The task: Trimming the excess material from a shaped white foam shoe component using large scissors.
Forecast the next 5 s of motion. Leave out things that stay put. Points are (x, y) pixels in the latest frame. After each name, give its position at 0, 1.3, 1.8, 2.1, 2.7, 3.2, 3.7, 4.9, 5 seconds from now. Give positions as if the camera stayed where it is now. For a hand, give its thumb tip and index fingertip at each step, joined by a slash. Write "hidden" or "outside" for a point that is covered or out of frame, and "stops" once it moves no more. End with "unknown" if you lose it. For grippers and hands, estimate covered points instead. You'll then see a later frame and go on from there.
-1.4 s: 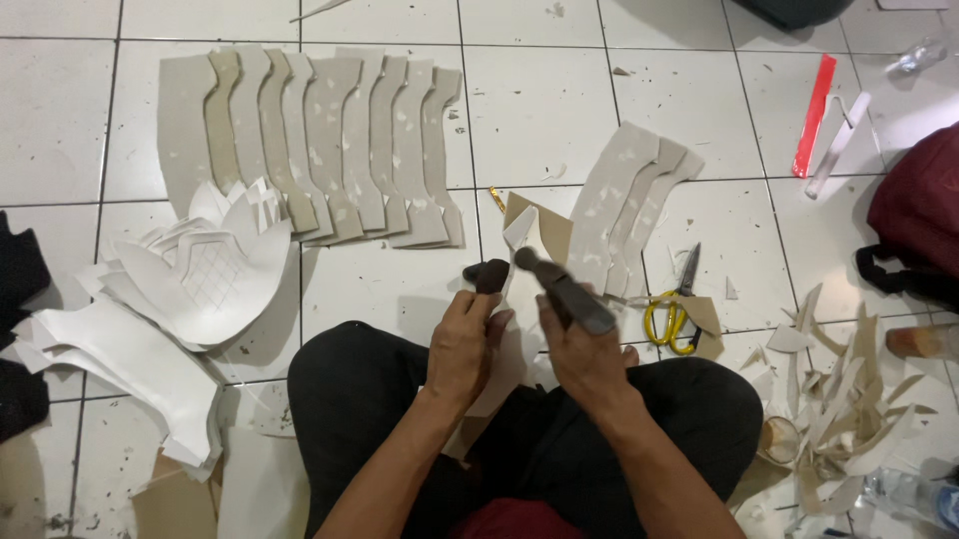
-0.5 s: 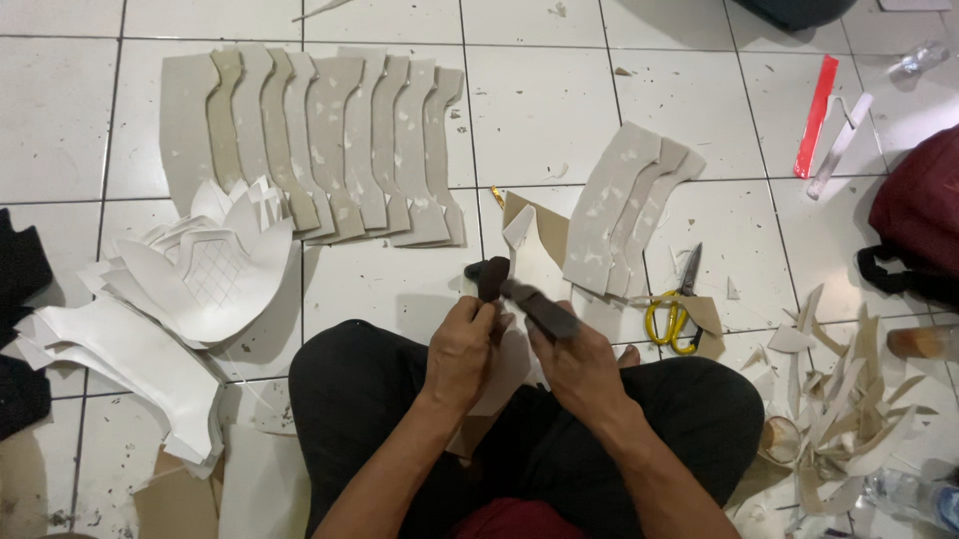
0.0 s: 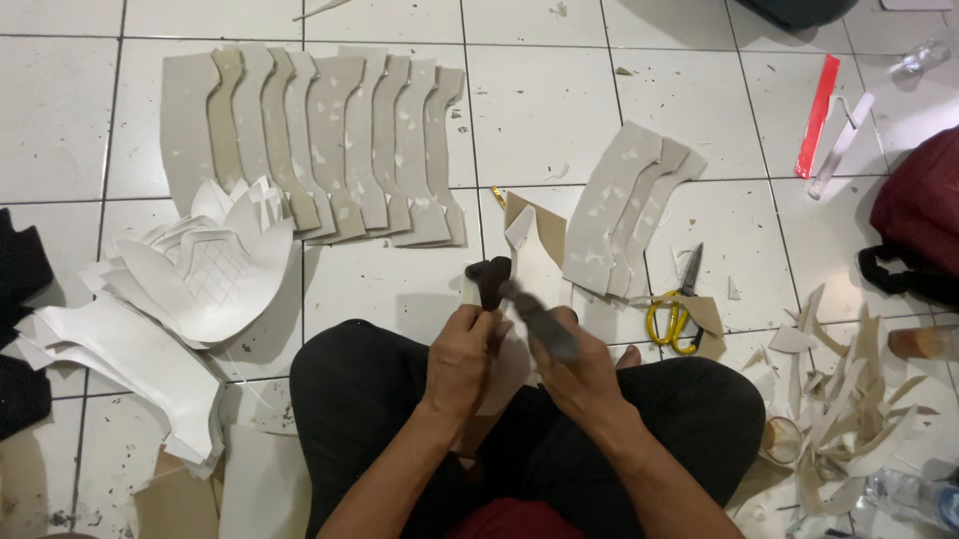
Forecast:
dark metal hammer: (544, 322) (541, 305) (536, 318) (529, 328) (543, 307) (547, 301) (541, 313) (536, 322) (549, 319)
white shoe upper with tan lining: (518, 314) (520, 311) (525, 297) (526, 291) (534, 290) (527, 301) (529, 298) stops
left hand: (505, 323)/(496, 328) (508, 324)/(495, 321) (506, 326)/(491, 324) (497, 331)/(490, 333) (504, 307)/(503, 299) (512, 313)/(504, 307) (511, 311)/(498, 314) (505, 333)/(496, 332) (509, 320)/(502, 320)
right hand: (533, 334)/(541, 335) (536, 324)/(547, 333) (538, 335)/(548, 342) (530, 347)/(536, 347) (538, 316)/(552, 328) (538, 313)/(549, 320) (536, 328)/(548, 331) (532, 343)/(545, 346) (540, 329)/(551, 338)

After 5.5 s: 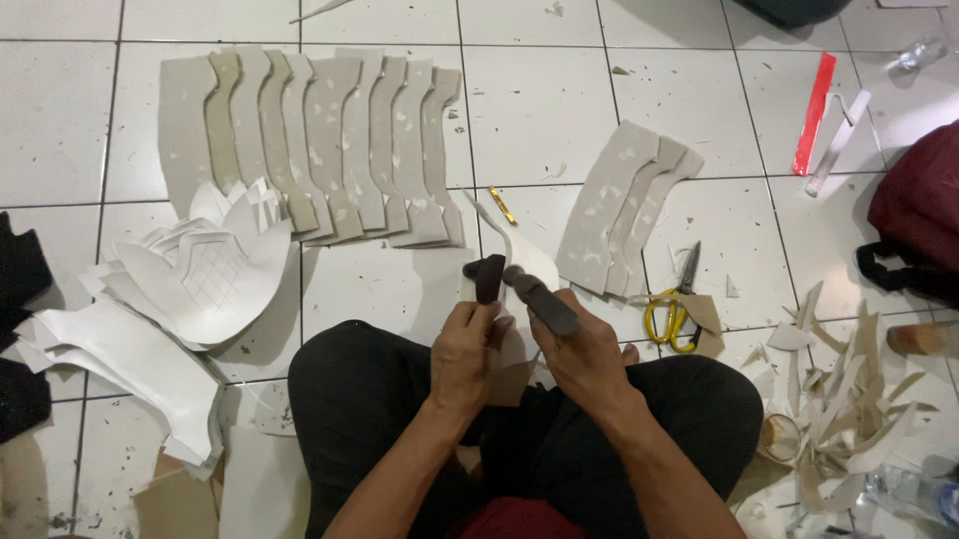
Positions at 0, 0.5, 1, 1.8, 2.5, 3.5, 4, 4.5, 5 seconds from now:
dark metal hammer: (544, 302) (535, 318) (546, 328) (544, 320) (537, 330) (558, 309) (549, 319) (548, 327) (544, 330)
left hand: (506, 317)/(497, 314) (503, 325)/(493, 322) (508, 326)/(496, 336) (501, 317)/(497, 321) (504, 325)/(496, 333) (513, 325)/(505, 317) (515, 327)/(498, 315) (512, 330)/(499, 321) (514, 331)/(495, 329)
right hand: (540, 316)/(548, 325) (532, 336)/(545, 339) (539, 340)/(546, 340) (539, 335)/(544, 332) (531, 348)/(540, 345) (534, 334)/(548, 334) (543, 336)/(552, 345) (538, 353)/(548, 334) (542, 350)/(543, 341)

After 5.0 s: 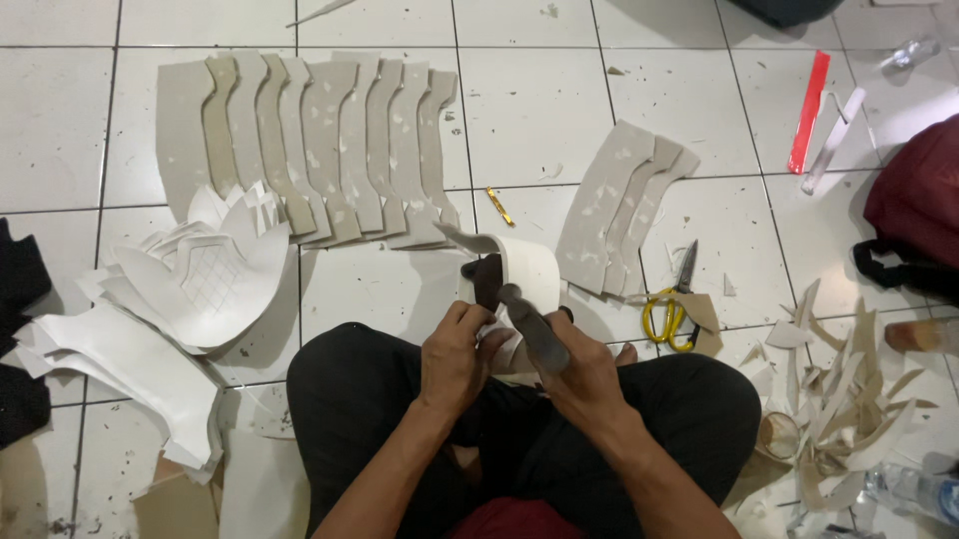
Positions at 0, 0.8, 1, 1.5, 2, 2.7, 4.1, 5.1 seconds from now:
dark metal hammer: (536, 328) (619, 307) (613, 312) (603, 311) (616, 330) (593, 327) stops
white shoe upper with tan lining: (527, 280) (530, 298) (529, 300) (544, 328) (551, 410) (554, 421) (556, 341) (566, 343)
left hand: (511, 331)/(492, 329) (511, 328)/(481, 319) (508, 324)/(487, 322) (518, 335)/(503, 313) (479, 440)/(502, 396) (538, 500)/(544, 471) (493, 343)/(499, 353) (549, 397)/(537, 363)
right hand: (539, 350)/(540, 340) (589, 313)/(588, 327) (588, 311)/(584, 323) (591, 306)/(576, 316) (626, 348)/(607, 331) (565, 414)/(583, 358) (571, 390)/(570, 356) (555, 396)/(571, 345)

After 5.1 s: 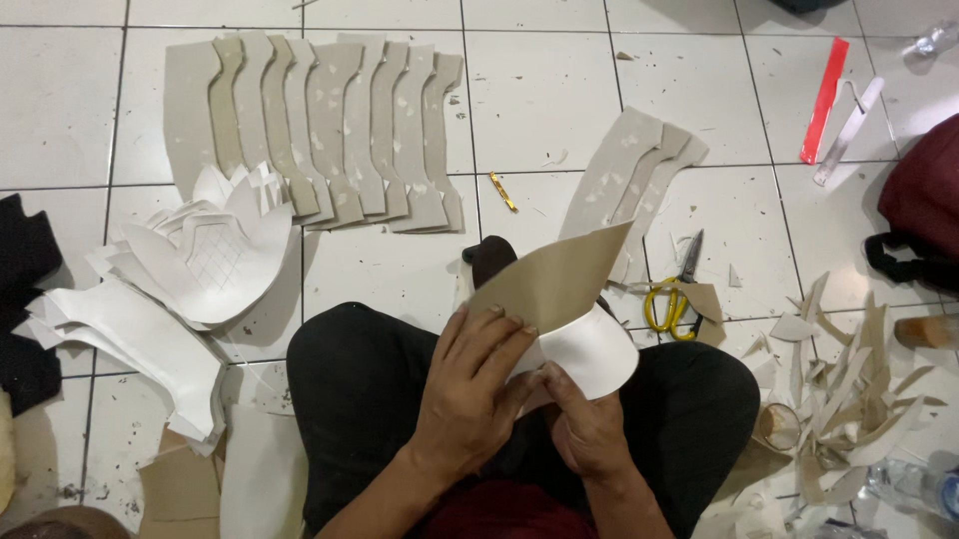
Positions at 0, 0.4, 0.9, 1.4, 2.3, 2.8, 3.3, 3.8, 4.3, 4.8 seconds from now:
white shoe upper with tan lining: (562, 317) (569, 336) (558, 339) (536, 350) (552, 341) (543, 347) (541, 346) (561, 338) (545, 343) (553, 337)
left hand: (542, 367)/(530, 334) (539, 375)/(527, 340) (536, 368)/(522, 350) (505, 338)/(504, 311) (528, 389)/(512, 350) (523, 376)/(512, 355) (518, 371)/(510, 363) (511, 368)/(511, 361) (528, 367)/(515, 365) (525, 366)/(529, 345)
right hand: (550, 371)/(568, 322) (549, 378)/(560, 336) (546, 378)/(559, 330) (543, 385)/(549, 335) (544, 381)/(545, 337) (542, 384)/(549, 334) (543, 386)/(549, 334) (585, 366)/(598, 319) (590, 368)/(580, 334) (593, 364)/(587, 333)

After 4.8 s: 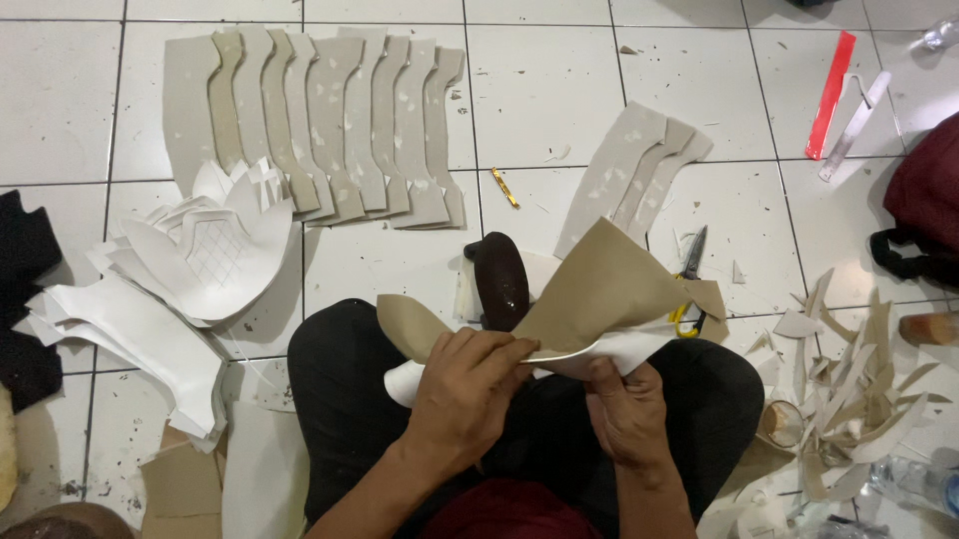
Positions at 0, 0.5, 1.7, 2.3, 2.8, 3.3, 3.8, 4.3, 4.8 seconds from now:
white shoe upper with tan lining: (557, 334) (542, 339) (534, 367) (537, 361) (558, 365) (573, 371) (524, 359) (479, 337) (463, 331)
left hand: (530, 363)/(534, 341) (536, 360)/(528, 352) (552, 366)/(552, 361) (554, 372)/(570, 350) (589, 375)/(576, 393) (572, 407)/(551, 364) (434, 371)/(434, 337) (478, 383)/(470, 340) (449, 347)/(456, 343)
right hand: (597, 360)/(592, 330) (585, 367)/(576, 339) (570, 389)/(580, 378) (573, 373)/(601, 309) (579, 384)/(587, 348) (600, 375)/(617, 344) (625, 348)/(617, 316) (535, 399)/(553, 351) (514, 391)/(544, 408)

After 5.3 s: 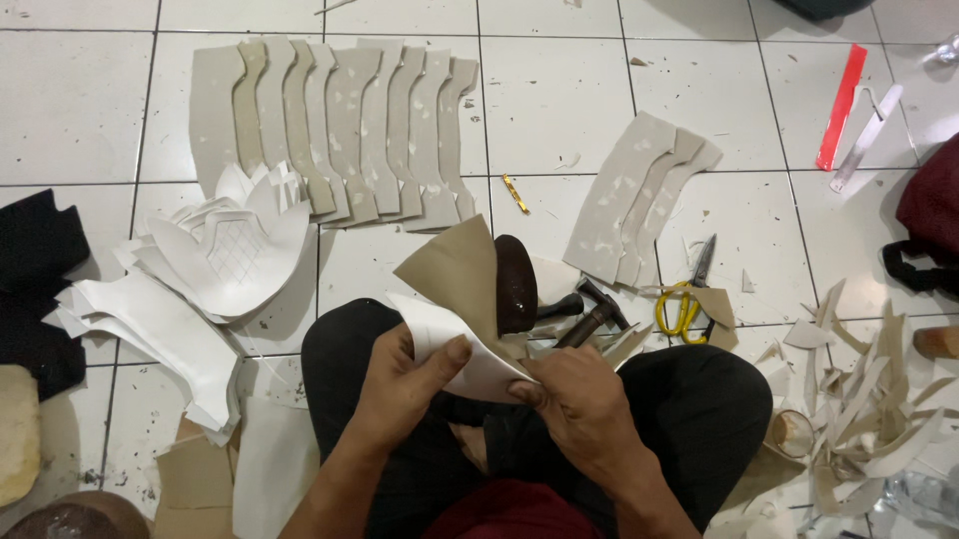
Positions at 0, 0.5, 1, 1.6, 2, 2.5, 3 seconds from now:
white shoe upper with tan lining: (482, 337) (487, 339) (492, 343) (497, 346) (496, 354) (502, 363) (547, 380)
left hand: (466, 345)/(467, 348) (480, 353)/(483, 342) (487, 360)/(491, 346) (497, 367)/(494, 349) (498, 357)/(499, 345) (505, 370)/(507, 344) (529, 413)/(538, 403)
right hand: (515, 386)/(518, 377) (508, 390)/(514, 372) (511, 381)/(506, 362) (519, 391)/(508, 388) (504, 387)/(516, 390) (511, 394)/(507, 387) (540, 352)/(534, 320)

